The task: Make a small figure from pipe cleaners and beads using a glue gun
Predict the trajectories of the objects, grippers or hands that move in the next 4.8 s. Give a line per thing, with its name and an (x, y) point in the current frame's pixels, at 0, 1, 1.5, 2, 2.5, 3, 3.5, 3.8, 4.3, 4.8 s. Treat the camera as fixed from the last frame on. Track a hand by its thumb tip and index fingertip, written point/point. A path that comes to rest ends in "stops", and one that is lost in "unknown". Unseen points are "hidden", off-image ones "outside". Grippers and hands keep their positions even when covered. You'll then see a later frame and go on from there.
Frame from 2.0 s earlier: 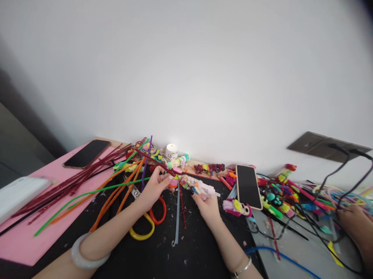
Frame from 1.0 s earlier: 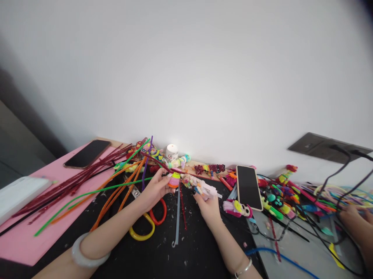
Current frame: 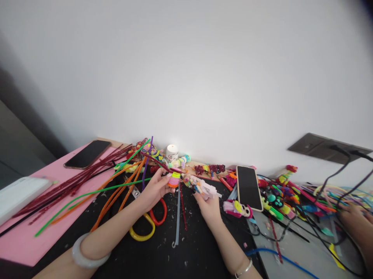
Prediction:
pale pink glue gun: (203, 187) (201, 189) (201, 189) (203, 189) (191, 186) (195, 187) stops
pink, yellow and orange pipe cleaner figure: (174, 180) (175, 183) (175, 183) (174, 181) (167, 172) (182, 186) (183, 187) (183, 190) stops
dark red pipe cleaner: (158, 162) (159, 162) (159, 162) (157, 161) (147, 163) (179, 213) (211, 213) (214, 207) stops
left hand: (175, 174)/(171, 171) (177, 176)/(168, 177) (175, 176)/(166, 175) (177, 175)/(164, 174) (169, 168)/(157, 167) (180, 192)/(177, 182) (184, 192)/(175, 185) (186, 186)/(173, 183) (184, 185)/(176, 182) (184, 186)/(180, 185)
right hand: (194, 191)/(192, 187) (192, 194)/(191, 196) (193, 194)/(193, 197) (195, 192)/(195, 197) (197, 195)/(195, 181) (183, 203)/(189, 206) (195, 197)/(195, 210) (199, 194)/(198, 209) (197, 192)/(196, 204) (196, 190)/(193, 204)

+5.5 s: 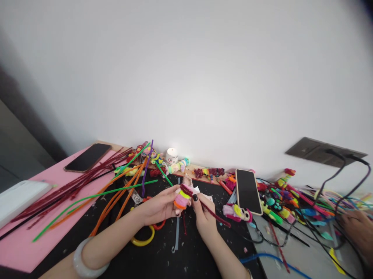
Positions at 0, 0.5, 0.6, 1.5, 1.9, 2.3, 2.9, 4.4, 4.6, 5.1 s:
left hand: (182, 193)/(184, 191) (182, 194)/(186, 190) (181, 193)/(186, 190) (187, 198)/(185, 191) (187, 200)/(189, 194) (183, 199)/(184, 193) (185, 197)/(181, 191) (187, 192)/(177, 189) (186, 191)/(176, 187) (185, 191)/(173, 188)

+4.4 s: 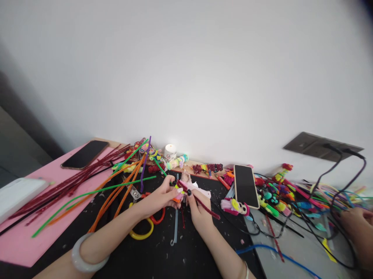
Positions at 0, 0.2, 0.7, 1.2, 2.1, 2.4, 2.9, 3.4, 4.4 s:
pink, yellow and orange pipe cleaner figure: (179, 192) (179, 192) (179, 190) (179, 188) (181, 185) (182, 185) (181, 184) (179, 185) (173, 182)
dark red pipe cleaner: (200, 203) (201, 203) (201, 204) (201, 206) (197, 217) (198, 218) (197, 216) (198, 216) (152, 175)
left hand: (185, 187)/(176, 184) (185, 186)/(174, 183) (183, 187)/(172, 183) (181, 185)/(172, 185) (182, 190)/(171, 185) (183, 189)/(170, 185) (183, 188)/(169, 185) (181, 190)/(168, 184) (177, 177)/(167, 174)
right hand: (190, 192)/(189, 206) (189, 192)/(190, 207) (190, 192)/(190, 207) (189, 192)/(186, 205) (189, 194)/(187, 202) (188, 195)/(186, 203) (189, 195)/(188, 204) (190, 196)/(189, 206) (199, 192)/(194, 184)

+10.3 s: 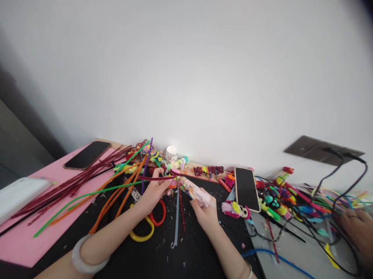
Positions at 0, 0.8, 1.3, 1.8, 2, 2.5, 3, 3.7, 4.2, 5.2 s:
pale pink glue gun: (196, 192) (197, 191) (197, 191) (198, 190) (197, 191) (197, 192) (196, 192) (197, 190) (196, 186) (192, 185)
dark red pipe cleaner: (157, 178) (157, 178) (157, 177) (157, 177) (157, 177) (157, 180) (157, 179) (157, 176) (151, 173) (202, 210)
left hand: (177, 178)/(166, 175) (177, 177)/(166, 175) (175, 176)/(165, 175) (176, 176)/(165, 174) (176, 176)/(165, 175) (176, 177)/(165, 175) (177, 177)/(166, 175) (177, 177)/(165, 174) (172, 174)/(160, 172) (181, 190)/(169, 184)
right hand: (192, 197)/(193, 203) (193, 196)/(194, 202) (193, 195)/(193, 201) (194, 195)/(194, 201) (193, 196)/(194, 201) (193, 197)/(194, 203) (192, 197)/(192, 203) (193, 195)/(192, 200) (195, 192)/(194, 185) (193, 195)/(192, 205)

